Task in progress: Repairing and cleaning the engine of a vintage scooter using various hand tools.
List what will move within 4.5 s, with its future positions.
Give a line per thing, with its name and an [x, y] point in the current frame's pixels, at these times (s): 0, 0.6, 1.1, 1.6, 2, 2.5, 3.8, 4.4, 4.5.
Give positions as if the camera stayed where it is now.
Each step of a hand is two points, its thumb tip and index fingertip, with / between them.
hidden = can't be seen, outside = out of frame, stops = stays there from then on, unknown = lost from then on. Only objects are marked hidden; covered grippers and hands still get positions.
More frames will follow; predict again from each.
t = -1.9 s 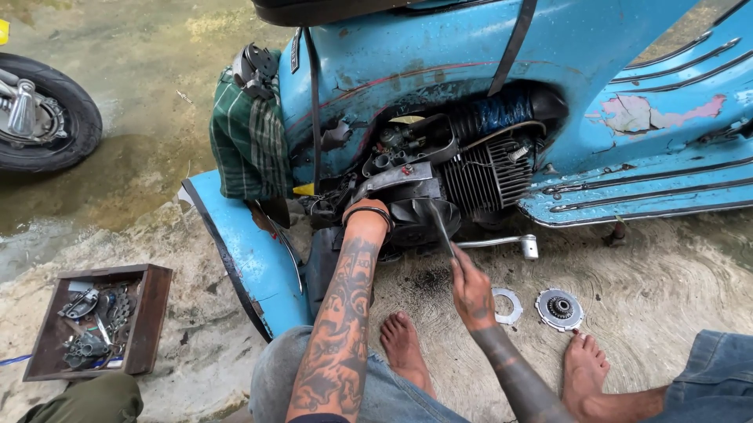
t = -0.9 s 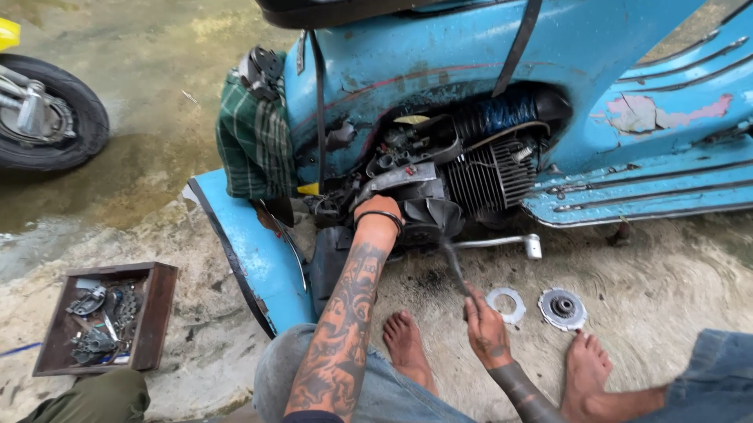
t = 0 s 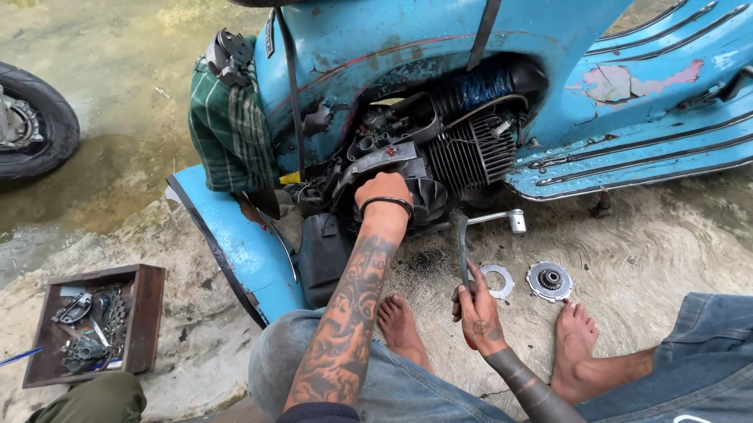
wire brush with red handle: [465, 270] [455, 262] [448, 270] [449, 266] [436, 277] [460, 244] [458, 289] [458, 257] [461, 263]
left hand: [407, 193]/[395, 193] [393, 194]/[382, 200] [411, 194]/[399, 197] [409, 192]/[403, 193] [393, 196]/[387, 196] [381, 195]/[375, 197] [392, 197]/[382, 192] [390, 194]/[376, 200] [389, 193]/[376, 200]
right hand: [463, 287]/[467, 261] [455, 271]/[464, 236] [447, 290]/[449, 251] [448, 276]/[456, 242] [435, 294]/[439, 261] [450, 279]/[450, 265] [462, 298]/[455, 262] [459, 274]/[463, 234] [464, 276]/[469, 238]

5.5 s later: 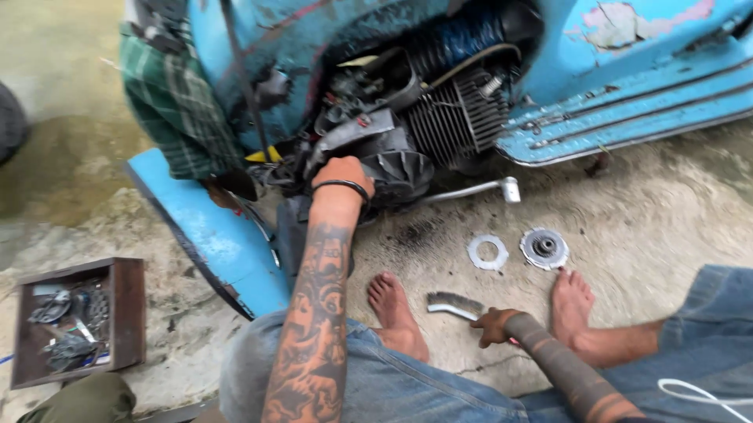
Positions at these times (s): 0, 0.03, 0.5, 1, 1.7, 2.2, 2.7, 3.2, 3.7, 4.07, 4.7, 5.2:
wire brush with red handle: [476, 317] [476, 316] [468, 316] [473, 297] [457, 247] [430, 242] [412, 235] [412, 234] [416, 233] [417, 249] [442, 236] [430, 239]
left hand: [370, 176]/[351, 176] [371, 176]/[352, 176] [361, 189]/[355, 185] [365, 185]/[357, 189] [369, 170]/[353, 176] [373, 168]/[357, 172] [372, 168]/[358, 169] [371, 169]/[360, 170] [371, 171]/[360, 171] [375, 168]/[365, 170] [373, 168]/[357, 164] [377, 165]/[364, 164]
right hand: [479, 344]/[468, 323] [478, 336]/[470, 320] [558, 277]/[562, 276] [560, 272]/[564, 271] [460, 256]/[445, 270] [430, 245]/[414, 259] [410, 242]/[397, 250] [409, 243]/[397, 251] [417, 235]/[399, 248] [418, 249]/[403, 270] [443, 238]/[428, 259] [430, 237]/[417, 258]

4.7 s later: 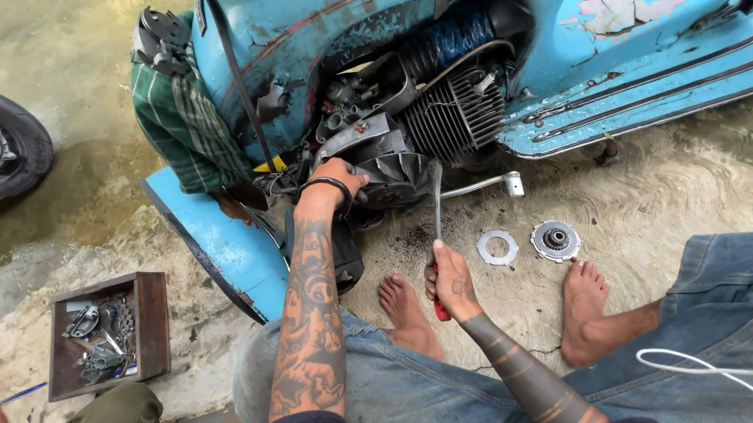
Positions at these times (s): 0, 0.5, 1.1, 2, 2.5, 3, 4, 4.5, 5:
wire brush with red handle: [439, 239] [427, 242] [439, 238] [424, 249] [424, 243] [431, 245] [445, 254] [427, 240] [416, 253]
left hand: [366, 176]/[351, 173] [369, 173]/[357, 172] [366, 178]/[350, 174] [371, 178]/[355, 172] [368, 182]/[356, 178] [368, 183]/[357, 178] [371, 183]/[357, 177] [380, 179]/[372, 180] [377, 176]/[366, 173]
right hand: [440, 241]/[426, 262] [427, 240]/[415, 262] [438, 237]/[429, 262] [418, 250]/[414, 275] [425, 241]/[418, 264] [428, 247]/[420, 273] [447, 262]/[441, 281] [429, 244]/[416, 262] [417, 255]/[406, 277]

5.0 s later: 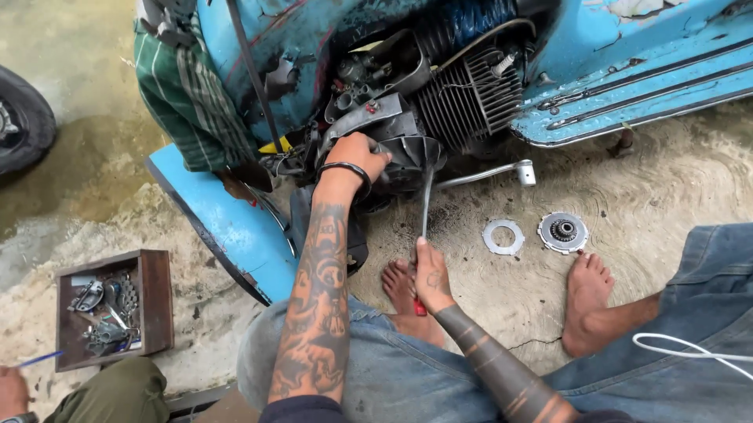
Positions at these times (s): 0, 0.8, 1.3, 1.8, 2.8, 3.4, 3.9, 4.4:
wire brush with red handle: [424, 237] [428, 234] [498, 281] [511, 279] [507, 278] [481, 236] [445, 192] [441, 195]
left hand: [388, 156]/[377, 154] [389, 155]/[379, 157] [380, 158]/[365, 164] [436, 195]/[420, 168] [374, 185]/[340, 179] [379, 176]/[355, 180] [374, 162]/[352, 182] [377, 160]/[355, 182]
right hand: [424, 239]/[411, 261] [427, 240]/[418, 267] [485, 283]/[498, 299] [498, 283]/[502, 290] [503, 284]/[496, 293] [482, 253]/[480, 217] [465, 220]/[440, 181] [455, 229]/[442, 190]

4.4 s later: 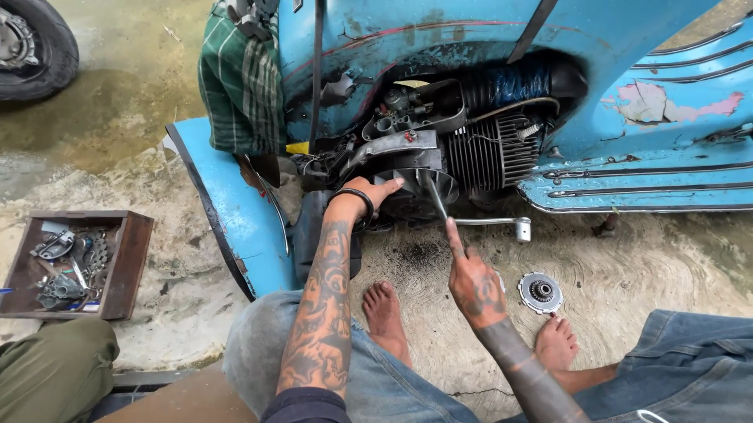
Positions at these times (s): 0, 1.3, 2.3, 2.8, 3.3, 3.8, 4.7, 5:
wire brush with red handle: [451, 228] [478, 293] [454, 288] [460, 322] [455, 323] [463, 324] [469, 271] [459, 254]
left hand: [403, 182]/[373, 197] [409, 177]/[374, 199] [406, 181]/[372, 197] [406, 141]/[404, 128] [421, 152]/[408, 132] [417, 143]/[409, 125] [390, 186]/[364, 171] [395, 184]/[370, 179]
right hand: [456, 261]/[452, 224] [469, 298]/[476, 299] [452, 297]/[460, 296] [462, 327]/[466, 331] [459, 328]/[464, 332] [466, 328]/[463, 326] [484, 291]/[469, 283] [461, 274]/[462, 241]

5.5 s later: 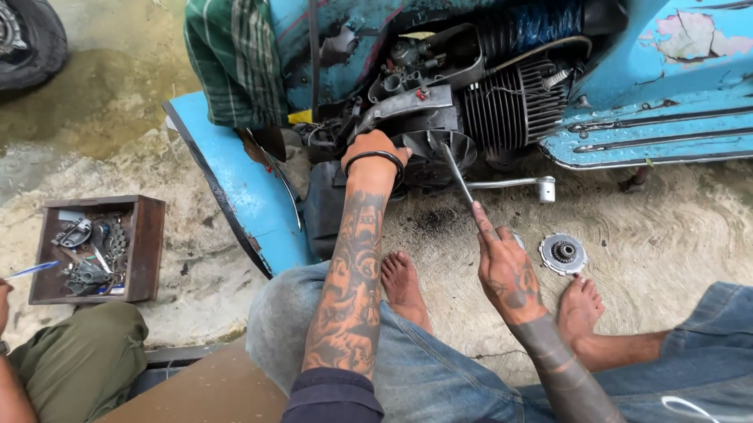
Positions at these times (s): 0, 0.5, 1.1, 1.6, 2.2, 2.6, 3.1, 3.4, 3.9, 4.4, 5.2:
wire brush with red handle: [473, 204] [465, 193] [479, 209] [481, 194] [478, 190] [477, 192] [483, 213] [481, 212] [486, 225] [481, 223] [489, 199]
left hand: [408, 153]/[383, 159] [406, 149]/[384, 153] [410, 147]/[380, 144] [413, 153]/[384, 154] stops
right hand: [482, 239]/[476, 205] [466, 223]/[463, 189] [486, 235]/[480, 205] [490, 222]/[479, 189] [491, 223]/[479, 188] [487, 229]/[475, 192] [491, 245]/[481, 209] [491, 243]/[480, 206] [496, 256]/[487, 223] [488, 248]/[483, 216] [495, 229]/[491, 198]

